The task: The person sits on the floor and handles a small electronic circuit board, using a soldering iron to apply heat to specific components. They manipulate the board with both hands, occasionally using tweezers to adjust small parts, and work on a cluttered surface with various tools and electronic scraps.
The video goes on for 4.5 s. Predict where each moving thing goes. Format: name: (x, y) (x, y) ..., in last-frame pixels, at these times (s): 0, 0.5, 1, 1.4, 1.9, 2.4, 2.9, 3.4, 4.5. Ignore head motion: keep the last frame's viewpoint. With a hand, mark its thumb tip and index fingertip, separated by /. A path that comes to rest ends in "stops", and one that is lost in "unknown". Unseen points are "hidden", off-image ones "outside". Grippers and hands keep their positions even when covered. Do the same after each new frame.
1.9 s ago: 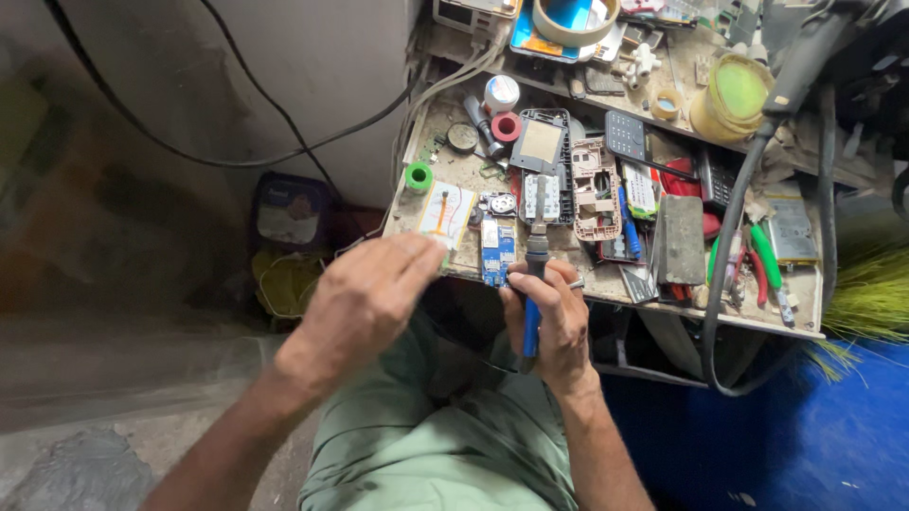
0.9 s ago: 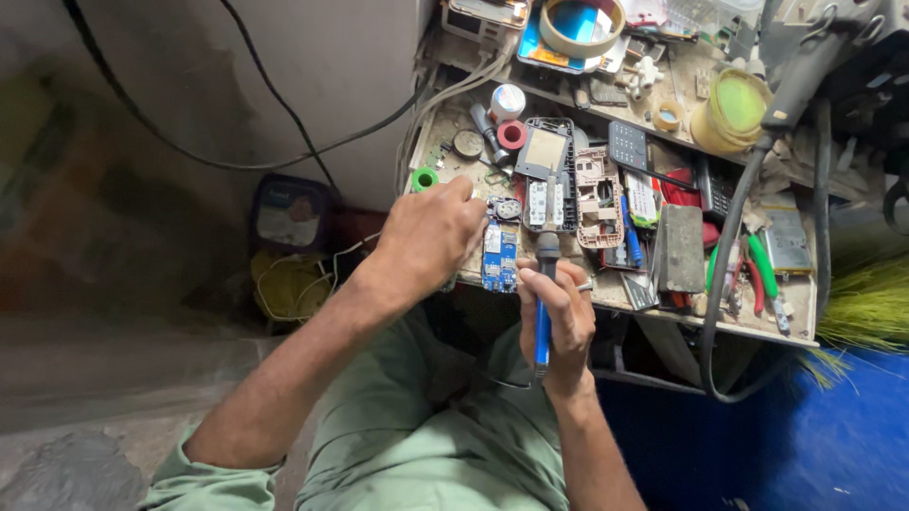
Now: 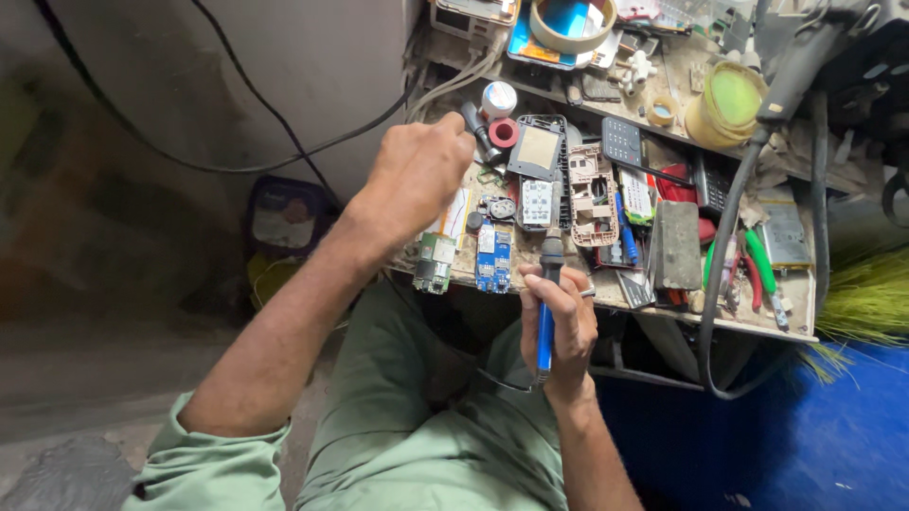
blue-handled soldering iron: (551, 265) (531, 273) (528, 277) (528, 277) (541, 278) (541, 281) (545, 301) (553, 321) (549, 319)
left hand: (454, 152)/(458, 154) (452, 248)/(454, 235) (471, 228)/(457, 227) (465, 288)/(480, 271) (466, 295)/(478, 281) (472, 288)/(476, 273) (468, 282)/(465, 266) stops
right hand: (524, 283)/(535, 278) (494, 299)/(515, 284) (500, 295)/(512, 288) (498, 297)/(512, 290) (505, 300)/(527, 294) (502, 302)/(527, 297) (531, 343)/(548, 298) (570, 338)/(558, 312) (564, 335)/(553, 313)

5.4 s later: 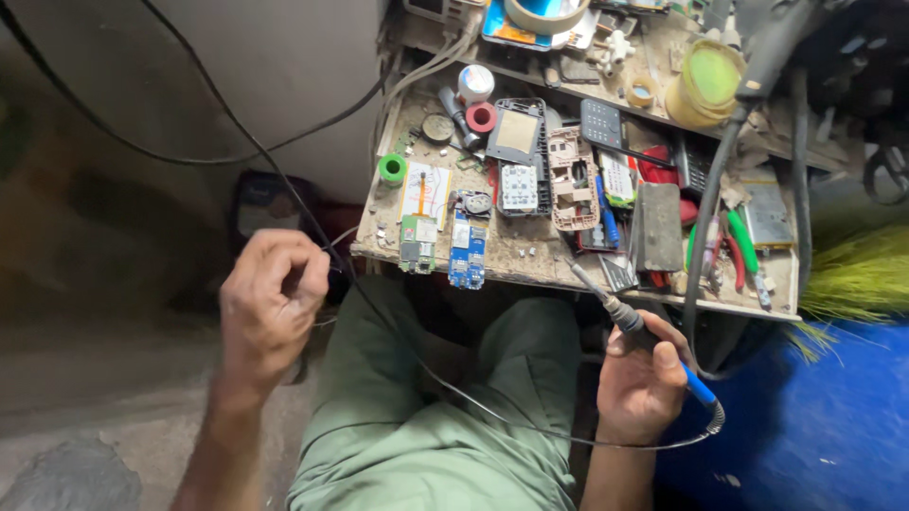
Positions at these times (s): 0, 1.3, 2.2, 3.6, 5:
blue-handled soldering iron: (638, 331) (709, 306) (694, 280) (793, 315) (629, 287)
metal tweezers: hidden hidden hidden (678, 250) (400, 95)
left hand: (329, 261)/(318, 261) (511, 281)/(512, 268) (531, 268)/(515, 261) (502, 266)/(500, 255) (425, 113)/(425, 98)
right hand: (670, 356)/(649, 324) (655, 307)/(675, 296) (628, 280)/(666, 264) (698, 295)/(741, 303) (564, 313)/(601, 299)

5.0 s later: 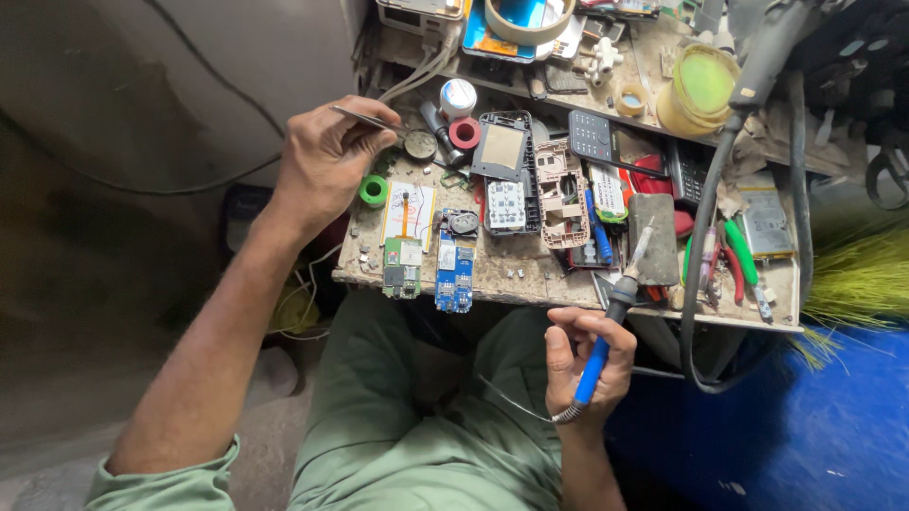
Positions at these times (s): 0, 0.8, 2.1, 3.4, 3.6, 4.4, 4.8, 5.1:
blue-handled soldering iron: (618, 305) (620, 309) (586, 306) (369, 139) (369, 142) (420, 172) (386, 175) (408, 168)
metal tweezers: (368, 119) (366, 118) (324, 195) (209, 264) (210, 268) (239, 254) stops
left hand: (396, 137)/(395, 121) (393, 135)/(391, 121) (358, 201)/(355, 182) (251, 255)/(238, 239) (250, 259)/(238, 244) (275, 251)/(268, 237) stops
right hand: (553, 333)/(589, 319) (552, 339)/(592, 320) (599, 357)/(607, 297) (343, 204)/(357, 182) (352, 207)/(356, 186) (374, 238)/(384, 209) (398, 241)/(370, 226) (407, 245)/(381, 222)

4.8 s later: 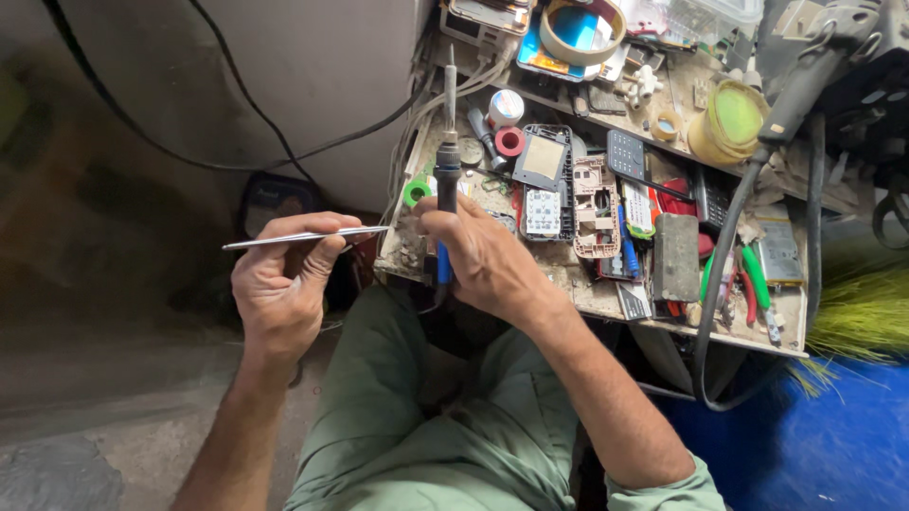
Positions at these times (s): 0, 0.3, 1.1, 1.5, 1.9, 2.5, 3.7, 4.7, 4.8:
blue-handled soldering iron: (447, 177) (468, 174) (496, 164) (453, 130) (503, 127) (719, 273) (635, 221) (635, 349) (633, 358)
metal tweezers: (305, 237) (305, 238) (319, 231) (318, 232) (319, 236) (348, 239) (376, 262) (470, 274) (498, 280)
green solder spool: (416, 193) (416, 193) (416, 193) (414, 183) (440, 175) (606, 291) (566, 252) stops
left hand: (337, 240)/(333, 225) (335, 241)/(331, 226) (351, 236)/(349, 220) (349, 236)/(345, 221) (351, 237)/(347, 223) (378, 245)/(374, 229) (404, 269)/(404, 250) (498, 286)/(507, 269) (517, 290)/(527, 274)
right hand: (447, 242)/(430, 224) (455, 246)/(440, 221) (460, 218)/(468, 204) (425, 201)/(429, 173) (441, 191)/(467, 164) (600, 302)/(662, 293) (546, 255)/(589, 242) (629, 385)/(650, 349) (627, 385)/(639, 359)

